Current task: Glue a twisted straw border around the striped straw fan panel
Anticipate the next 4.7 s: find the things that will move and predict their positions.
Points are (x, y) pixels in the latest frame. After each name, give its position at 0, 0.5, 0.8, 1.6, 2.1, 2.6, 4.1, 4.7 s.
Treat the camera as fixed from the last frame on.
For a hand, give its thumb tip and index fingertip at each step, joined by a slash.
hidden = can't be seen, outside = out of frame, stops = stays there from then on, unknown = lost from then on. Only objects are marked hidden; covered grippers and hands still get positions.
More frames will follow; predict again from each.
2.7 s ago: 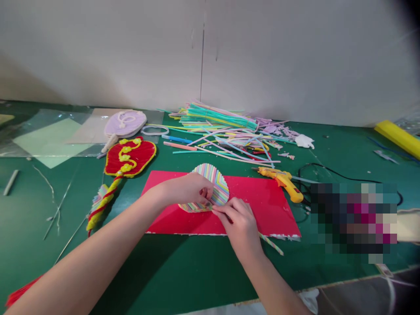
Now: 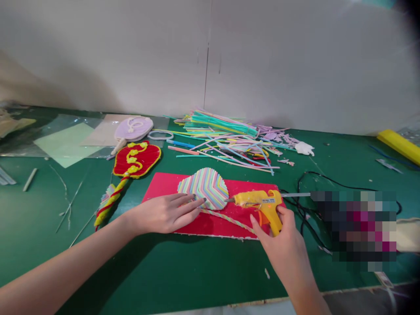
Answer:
yellow hot glue gun: (265, 204) (264, 204) (267, 201) (259, 198) (257, 199) (255, 198) (254, 198) (256, 201)
twisted pastel straw border: (220, 215) (220, 210) (220, 207) (218, 201) stops
left hand: (187, 215)/(197, 215) (190, 213)/(197, 214) (192, 208)/(200, 210) (203, 206)/(202, 207) (202, 206)/(201, 207) (202, 207)/(203, 208) (202, 206)/(205, 207) (202, 206)/(202, 208)
right hand: (252, 216)/(272, 210) (253, 217)/(271, 212) (255, 216)/(273, 210) (255, 213)/(268, 206) (256, 215)/(266, 206) (256, 215)/(262, 206) (257, 216)/(260, 207) (258, 217)/(263, 210)

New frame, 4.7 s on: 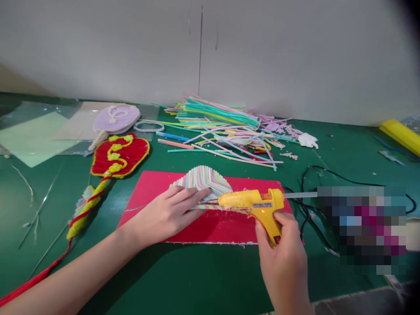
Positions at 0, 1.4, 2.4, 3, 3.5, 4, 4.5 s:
yellow hot glue gun: (261, 206) (265, 209) (288, 188) (285, 190) stops
twisted pastel straw border: (214, 207) (215, 208) (220, 221) (219, 216) (211, 213) stops
left hand: (197, 212)/(197, 212) (198, 212)/(196, 213) (200, 224)/(206, 215) (204, 215)/(207, 212) (202, 214)/(207, 213) (201, 213)/(209, 205) (204, 216)/(214, 198)
right hand: (262, 222)/(267, 214) (262, 224)/(271, 220) (276, 200)/(296, 194) (231, 216)/(230, 210) (216, 211)/(210, 211) stops

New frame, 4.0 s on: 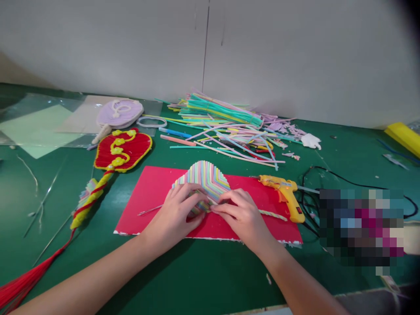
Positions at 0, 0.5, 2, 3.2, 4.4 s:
left hand: (201, 209)/(209, 201) (204, 212)/(215, 195) (197, 206)/(201, 205) (202, 205)/(211, 203) (174, 179)/(186, 176)

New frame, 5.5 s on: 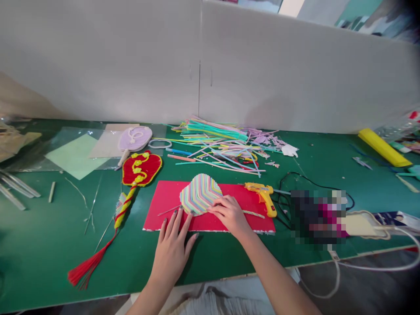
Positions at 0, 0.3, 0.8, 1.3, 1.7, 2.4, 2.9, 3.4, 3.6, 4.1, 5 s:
left hand: (194, 233)/(192, 213) (194, 232)/(192, 213) (196, 214)/(192, 212) (192, 214)/(185, 206) (193, 214)/(187, 206) (194, 213)/(189, 204) (193, 213)/(189, 203) (195, 212)/(190, 203) (195, 209)/(191, 202) (187, 201)/(187, 202) (191, 212)/(191, 207)

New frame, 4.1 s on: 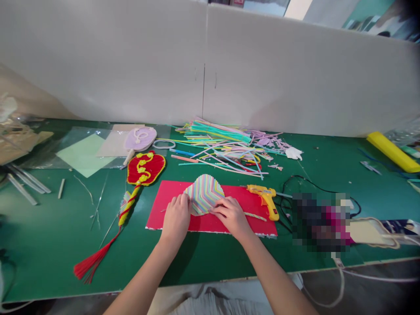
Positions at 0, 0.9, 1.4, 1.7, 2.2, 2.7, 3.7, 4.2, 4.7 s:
left hand: (189, 202)/(189, 203) (193, 213)/(193, 208) (206, 214)/(210, 209) (206, 207)/(210, 208) (205, 207)/(207, 207) (206, 205)/(207, 204) (204, 207)/(206, 206) (208, 205)/(207, 205) (207, 205)/(208, 205)

